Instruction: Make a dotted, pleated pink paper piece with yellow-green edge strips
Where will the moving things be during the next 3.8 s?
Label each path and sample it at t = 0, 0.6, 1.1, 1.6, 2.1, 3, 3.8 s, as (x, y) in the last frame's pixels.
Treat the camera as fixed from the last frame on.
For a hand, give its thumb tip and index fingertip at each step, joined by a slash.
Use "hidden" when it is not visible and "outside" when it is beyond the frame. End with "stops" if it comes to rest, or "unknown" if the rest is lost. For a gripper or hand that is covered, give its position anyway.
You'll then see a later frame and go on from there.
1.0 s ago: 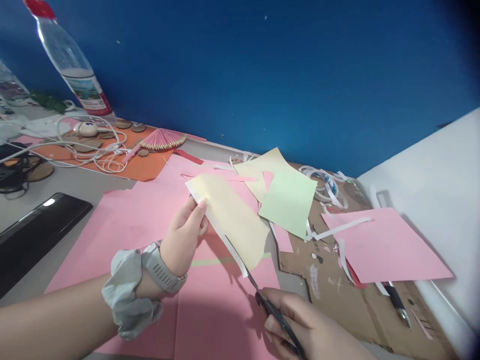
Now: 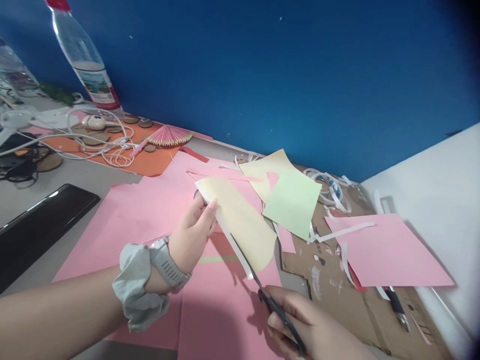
left hand: (216, 198)/(224, 202) (220, 199)/(222, 208) (220, 201)/(225, 209) (223, 202)/(223, 215) (223, 204)/(225, 214) (223, 206)/(225, 218) (227, 209)/(228, 222)
right hand: (256, 305)/(278, 324) (256, 301)/(281, 324) (256, 299)/(280, 322) (258, 297)/(281, 321) (256, 299)/(282, 322) (257, 300)/(272, 320) (256, 300)/(268, 316)

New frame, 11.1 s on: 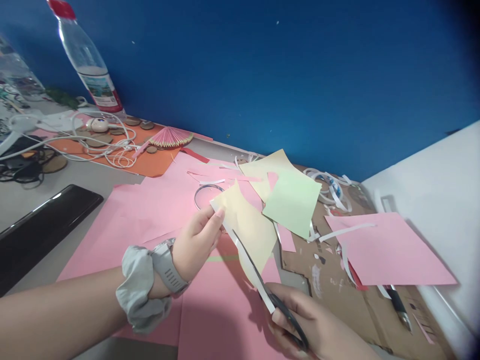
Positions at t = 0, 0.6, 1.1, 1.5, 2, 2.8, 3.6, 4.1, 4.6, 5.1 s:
pale yellow paper sheet with white taped edge: (248, 226) (252, 227) (253, 228) (253, 227) (253, 227) (257, 232) (255, 226) stops
left hand: (223, 207)/(223, 229) (230, 213)/(223, 236) (230, 212)/(225, 236) (229, 213)/(222, 237) (229, 213)/(223, 236) (239, 221)/(228, 245) (225, 211)/(219, 239) (220, 210)/(218, 236) (221, 209)/(217, 237) (223, 210)/(220, 232)
right hand: (262, 303)/(278, 323) (260, 313)/(277, 323) (262, 307)/(272, 324) (262, 303)/(278, 323) (261, 302)/(282, 321) (260, 309)/(269, 322) (266, 316)/(276, 319) (269, 323)/(273, 328) (269, 317)/(278, 327) (269, 317)/(279, 325)

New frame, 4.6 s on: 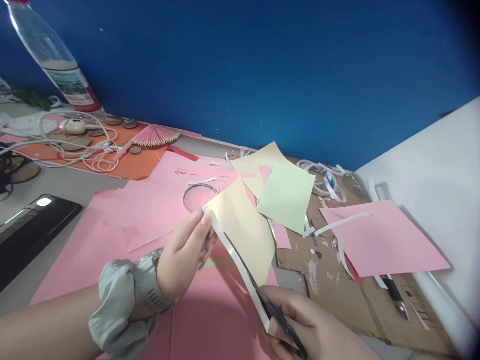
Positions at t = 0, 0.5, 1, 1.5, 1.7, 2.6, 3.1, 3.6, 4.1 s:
right hand: (264, 324)/(274, 335) (264, 325)/(275, 333) (261, 321)/(273, 332) (258, 320)/(275, 330) (256, 317)/(274, 328) (258, 315)/(277, 330) (263, 310)/(274, 329) (264, 314)/(273, 330) (263, 316)/(276, 329)

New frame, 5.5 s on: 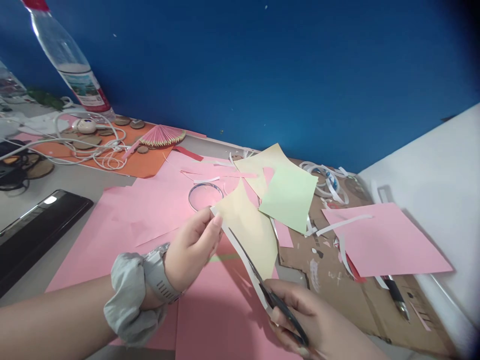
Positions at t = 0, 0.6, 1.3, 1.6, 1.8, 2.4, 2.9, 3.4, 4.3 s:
left hand: (220, 213)/(216, 236) (220, 214)/(213, 238) (221, 216)/(215, 240) (222, 217)/(214, 240) (222, 217)/(216, 240) (224, 218)/(215, 243) (225, 219)/(217, 246) (226, 220)/(217, 245) (226, 227)/(221, 249)
right hand: (259, 304)/(285, 319) (261, 311)/(282, 321) (265, 314)/(284, 319) (265, 313)/(284, 319) (262, 309)/(283, 318) (263, 310)/(279, 318) (261, 310)/(282, 318) (259, 308)/(283, 315) (259, 307)/(284, 313)

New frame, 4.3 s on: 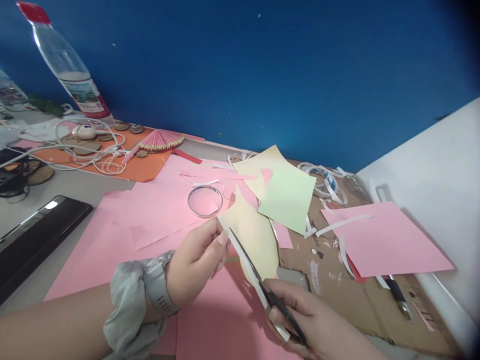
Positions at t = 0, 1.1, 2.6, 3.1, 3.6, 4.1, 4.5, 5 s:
left hand: (224, 230)/(220, 252) (226, 227)/(220, 253) (224, 229)/(218, 259) (225, 230)/(218, 259) (226, 231)/(219, 259) (226, 230)/(221, 260) stops
right hand: (258, 310)/(284, 316) (259, 307)/(280, 316) (257, 307)/(277, 317) (257, 305)/(279, 315) (258, 310)/(278, 319) (257, 306)/(274, 318) (256, 304)/(268, 316) (259, 303)/(275, 316)

